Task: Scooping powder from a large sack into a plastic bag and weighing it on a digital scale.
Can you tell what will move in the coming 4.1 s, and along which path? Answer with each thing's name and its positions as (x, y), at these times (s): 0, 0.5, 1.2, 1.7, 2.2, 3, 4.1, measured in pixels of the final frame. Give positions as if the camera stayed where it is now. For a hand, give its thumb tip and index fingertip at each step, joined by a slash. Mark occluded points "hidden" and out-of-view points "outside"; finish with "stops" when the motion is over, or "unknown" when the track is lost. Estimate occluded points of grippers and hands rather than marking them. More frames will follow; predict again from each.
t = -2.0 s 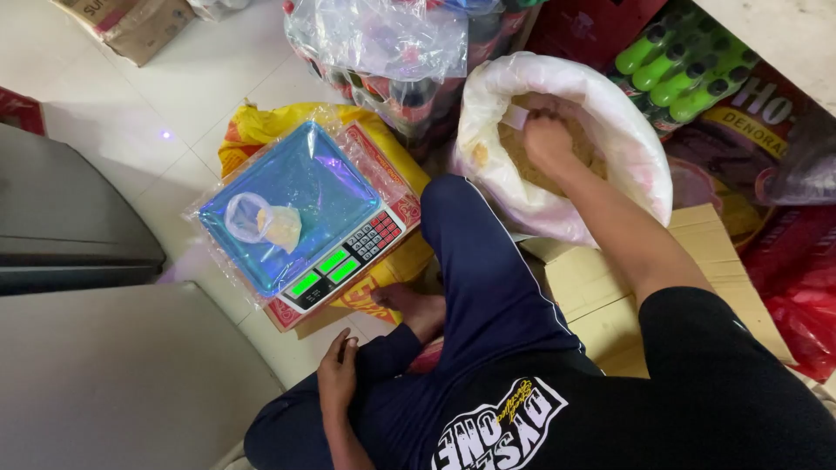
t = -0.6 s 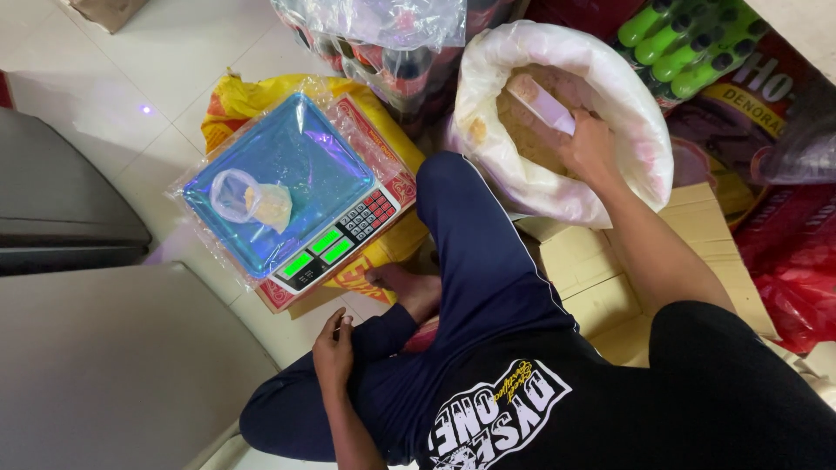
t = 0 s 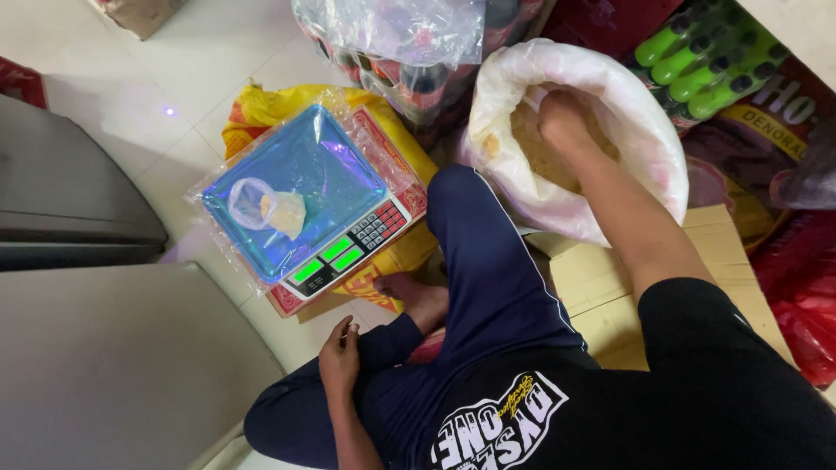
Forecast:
white plastic scoop: (549, 91) (538, 97) (562, 127) (565, 132) (565, 132) (569, 142) (326, 169)
small clear plastic bag of powder: (269, 209) (269, 209) (269, 209) (269, 209) (269, 209) (269, 209) (238, 217)
left hand: (355, 327)/(351, 319) (355, 324)/(352, 317) (392, 333)/(381, 317) (414, 336)/(396, 316) (408, 328)/(398, 307) (229, 240)/(201, 228) (199, 218)/(206, 216)
right hand: (545, 113)/(553, 103) (551, 112)/(556, 96) (582, 157)/(594, 151) (588, 167)/(599, 149) (591, 167)/(604, 146) (590, 175)/(604, 156) (376, 173)/(353, 144)

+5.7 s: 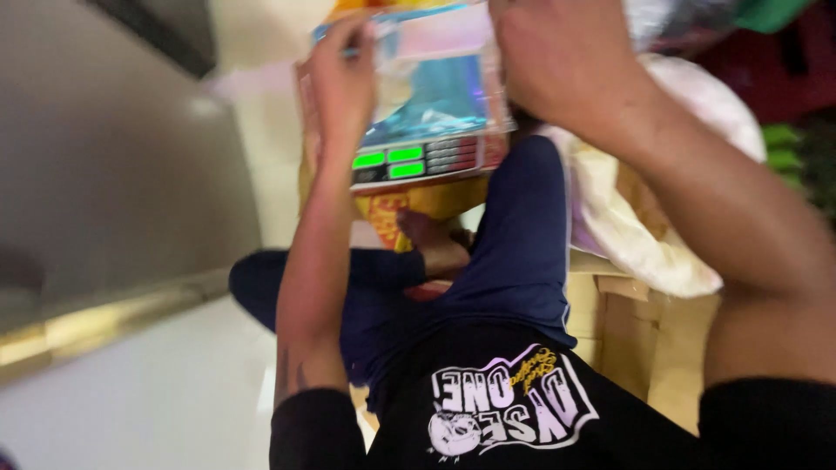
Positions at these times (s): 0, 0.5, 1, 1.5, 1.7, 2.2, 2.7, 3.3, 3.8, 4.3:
white plastic scoop: hidden (717, 122) (744, 203) (696, 208) (672, 177) (671, 145) (679, 133) (686, 147) (667, 190) (647, 189)
small clear plastic bag of powder: (388, 72) (421, 71) (420, 80) (417, 69) stops
left hand: (370, 32)/(375, 16) (436, 122)/(387, 44) (443, 121)/(416, 72) (397, 184)/(377, 161) (408, 241)/(403, 211) (424, 259)/(421, 234) (423, 260)/(422, 238) (431, 262)/(429, 245) stops

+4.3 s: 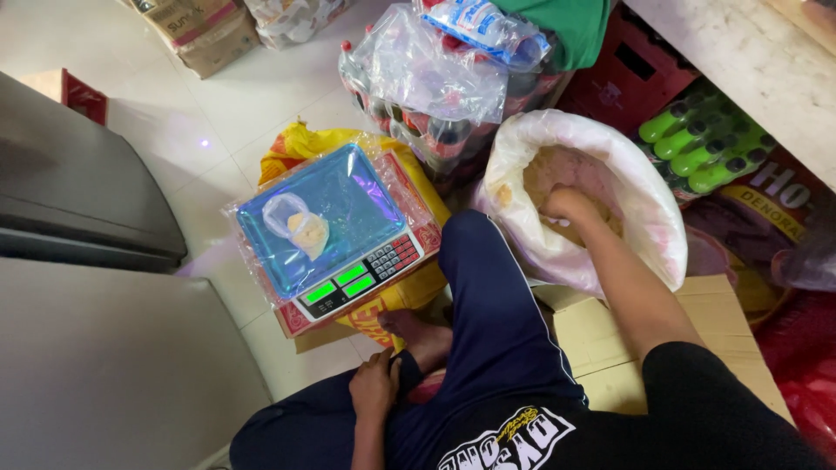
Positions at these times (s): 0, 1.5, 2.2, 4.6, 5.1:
left hand: (399, 363)/(390, 350) (369, 413)/(364, 384) (262, 386)/(265, 367) (409, 405)/(410, 373) (350, 402)/(349, 367)
right hand: (545, 213)/(555, 208) (460, 262)/(460, 225) (518, 286)/(519, 277) unknown

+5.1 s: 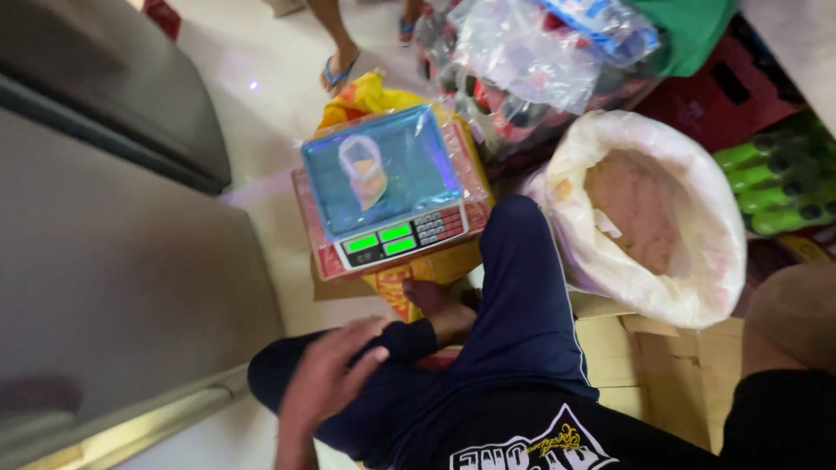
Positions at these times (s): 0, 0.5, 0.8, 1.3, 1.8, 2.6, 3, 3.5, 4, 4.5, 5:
left hand: (383, 359)/(387, 325) (321, 301)/(331, 270) (371, 310)/(371, 289) (399, 324)/(398, 316) (426, 328)/(415, 314) (425, 328)/(415, 308) (425, 327)/(419, 311) (418, 320)/(421, 316) (417, 318)/(423, 313) (426, 322)/(433, 306) (438, 334)/(437, 308)

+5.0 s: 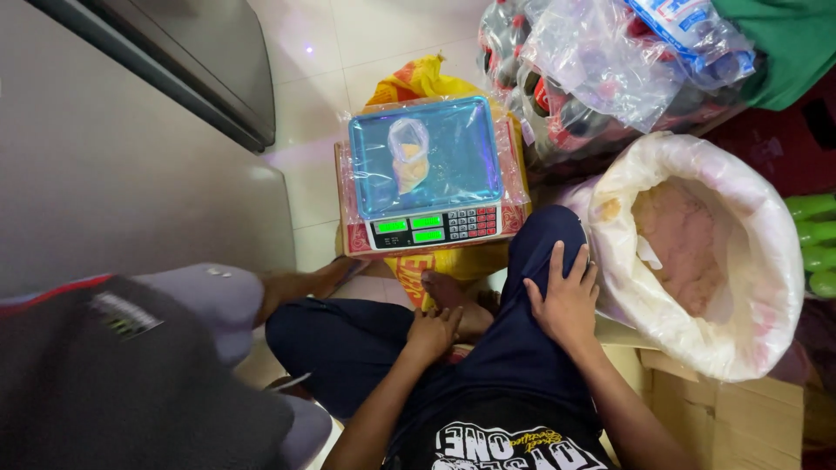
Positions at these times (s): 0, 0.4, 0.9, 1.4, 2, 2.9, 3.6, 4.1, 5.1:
left hand: (455, 333)/(459, 308) (470, 346)/(470, 342) (470, 346)/(475, 308) (471, 339)/(471, 305) (472, 340)/(471, 309) (471, 337)/(471, 305) (474, 336)/(473, 306) stops
right hand: (525, 280)/(561, 243) (525, 280)/(555, 242) (522, 272)/(556, 227) (528, 245)/(551, 210) (530, 244)/(554, 210) (529, 243)/(552, 208) (528, 243)/(552, 208) (528, 243)/(551, 208) (526, 239)/(547, 203)

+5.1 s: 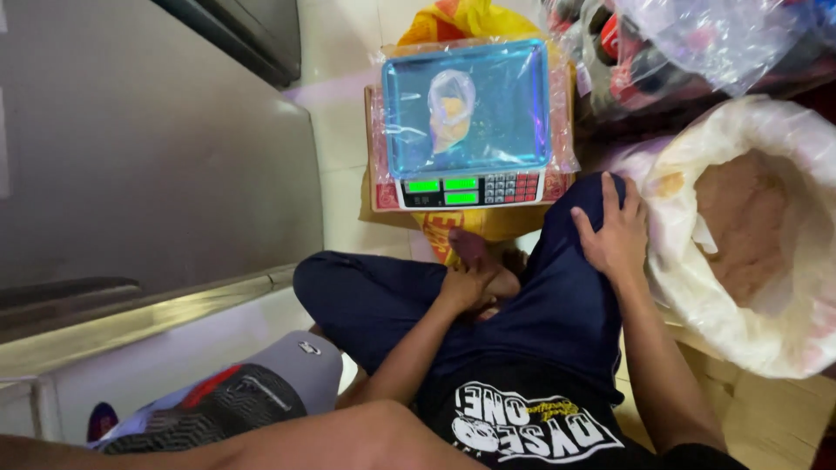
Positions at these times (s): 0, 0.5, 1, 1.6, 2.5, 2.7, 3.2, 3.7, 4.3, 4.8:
white plastic scoop: (704, 235) (704, 235) (704, 235) (708, 247) (711, 220) (720, 211) (717, 197) (712, 197) (711, 202) (720, 192)
left hand: (494, 299)/(498, 269) (493, 295)/(495, 274) (452, 117)/(431, 87) (454, 69)/(449, 51) (438, 89)/(433, 79) (441, 91)/(436, 79) (429, 85)/(428, 69) (432, 84)/(428, 67) (434, 93)/(424, 66) (434, 96)/(424, 74)
right hand: (570, 213)/(602, 176) (574, 215)/(606, 181) (735, 169)/(741, 147) (713, 240)/(716, 235) (711, 243)/(710, 236) (715, 241)/(725, 241) (719, 225)/(732, 228) (716, 222)/(730, 215) (715, 225)/(725, 215) (738, 215)/(737, 212)

